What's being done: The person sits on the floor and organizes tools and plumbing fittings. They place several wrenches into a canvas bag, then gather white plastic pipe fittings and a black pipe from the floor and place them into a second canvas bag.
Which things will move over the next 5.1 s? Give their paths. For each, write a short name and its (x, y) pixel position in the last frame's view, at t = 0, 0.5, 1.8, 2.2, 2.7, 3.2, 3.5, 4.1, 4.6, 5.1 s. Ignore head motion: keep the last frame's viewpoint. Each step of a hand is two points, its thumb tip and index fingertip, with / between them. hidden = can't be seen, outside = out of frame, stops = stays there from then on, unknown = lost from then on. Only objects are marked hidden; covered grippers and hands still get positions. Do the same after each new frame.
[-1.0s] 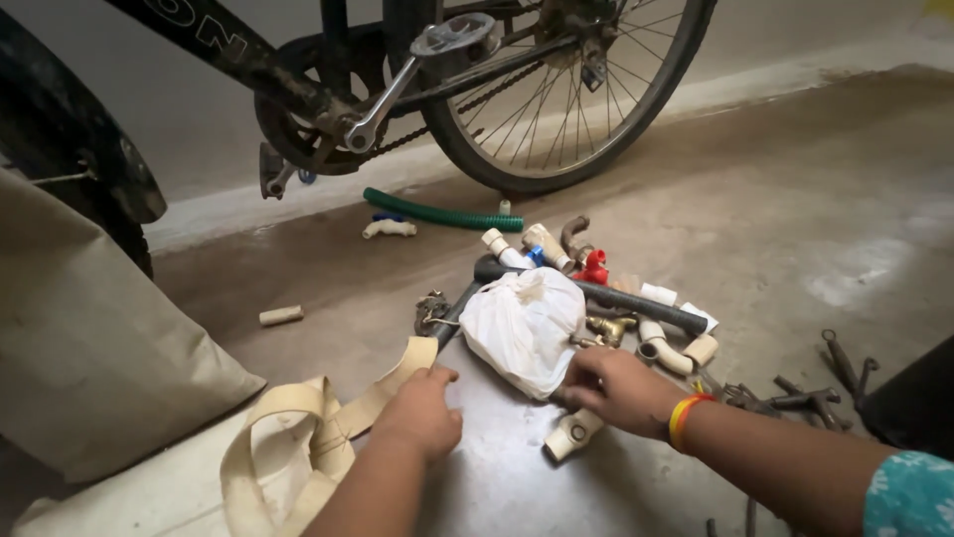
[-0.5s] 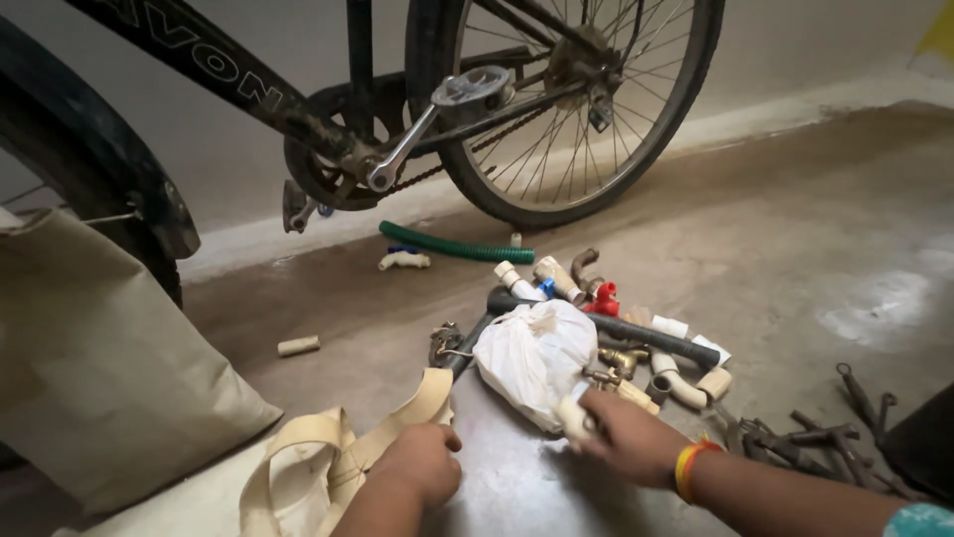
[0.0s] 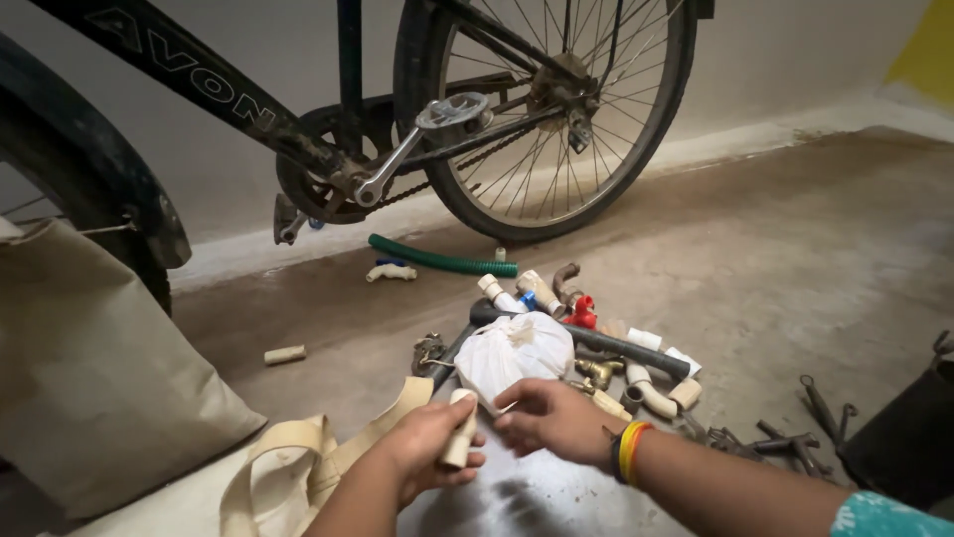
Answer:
short cream plastic pipe fitting: (459, 428) (447, 459) (442, 454) (433, 393) (454, 419) (459, 411) (458, 411) (454, 400) (449, 400) (446, 385)
white plastic bag of fittings: (513, 355) (513, 373) (469, 457) (471, 423) (494, 451) (490, 459) (489, 466) (476, 472) stops
left hand: (470, 398)/(478, 420) (462, 443)/(461, 446) (449, 464)/(441, 441) (430, 409)/(444, 375) (481, 425)/(467, 412) (475, 423)/(461, 410) (475, 417)/(459, 404) (469, 409)/(456, 397) (474, 406)/(473, 425) (475, 389)/(466, 403)
right hand: (508, 422)/(501, 410) (548, 435)/(550, 417) (490, 457)/(484, 444) (494, 406)/(496, 399) (498, 406)/(489, 394) (488, 413)/(494, 413) (490, 415)/(501, 411) (482, 420)/(493, 410) (484, 410)/(484, 405) (489, 400)/(488, 407)

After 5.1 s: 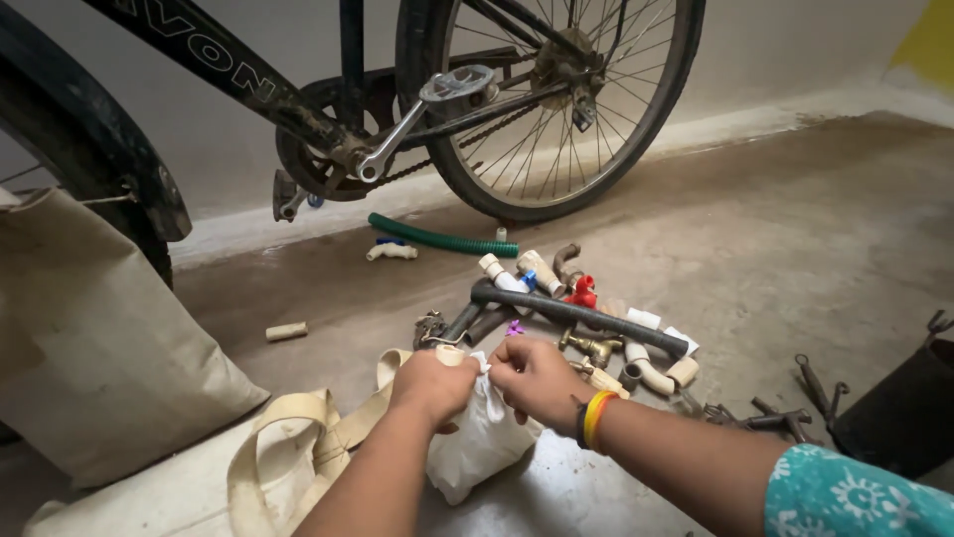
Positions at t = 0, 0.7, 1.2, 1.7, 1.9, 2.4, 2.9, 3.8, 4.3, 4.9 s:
short cream plastic pipe fitting: (449, 357) (446, 377) (426, 390) (416, 412) (400, 405) (380, 390) hidden hidden (420, 431) hidden
white plastic bag of fittings: (480, 436) (480, 445) (463, 443) (467, 442) (461, 447) (458, 425) (468, 424) (483, 432) (454, 413) (450, 425)
small clear plastic packet of parts: hidden hidden hidden hidden hidden hidden hidden (487, 444) (487, 444) (460, 472)
left hand: (478, 361)/(468, 375) (474, 378)/(471, 393) (468, 393)/(456, 394) (435, 422)/(424, 415) (428, 411)/(419, 400) (386, 400)/(378, 366) (405, 508)/(417, 445) (449, 453)/(430, 402) (399, 437)/(408, 400) (410, 500)/(393, 390)
right hand: (492, 371)/(491, 378) (491, 387)/(496, 379) (478, 370)/(474, 376) (512, 330)/(503, 324) (498, 367)/(476, 327) (523, 378)/(491, 360) (533, 460)/(527, 441) (530, 465)/(506, 355) (493, 408)/(473, 391) (500, 483)/(494, 466)

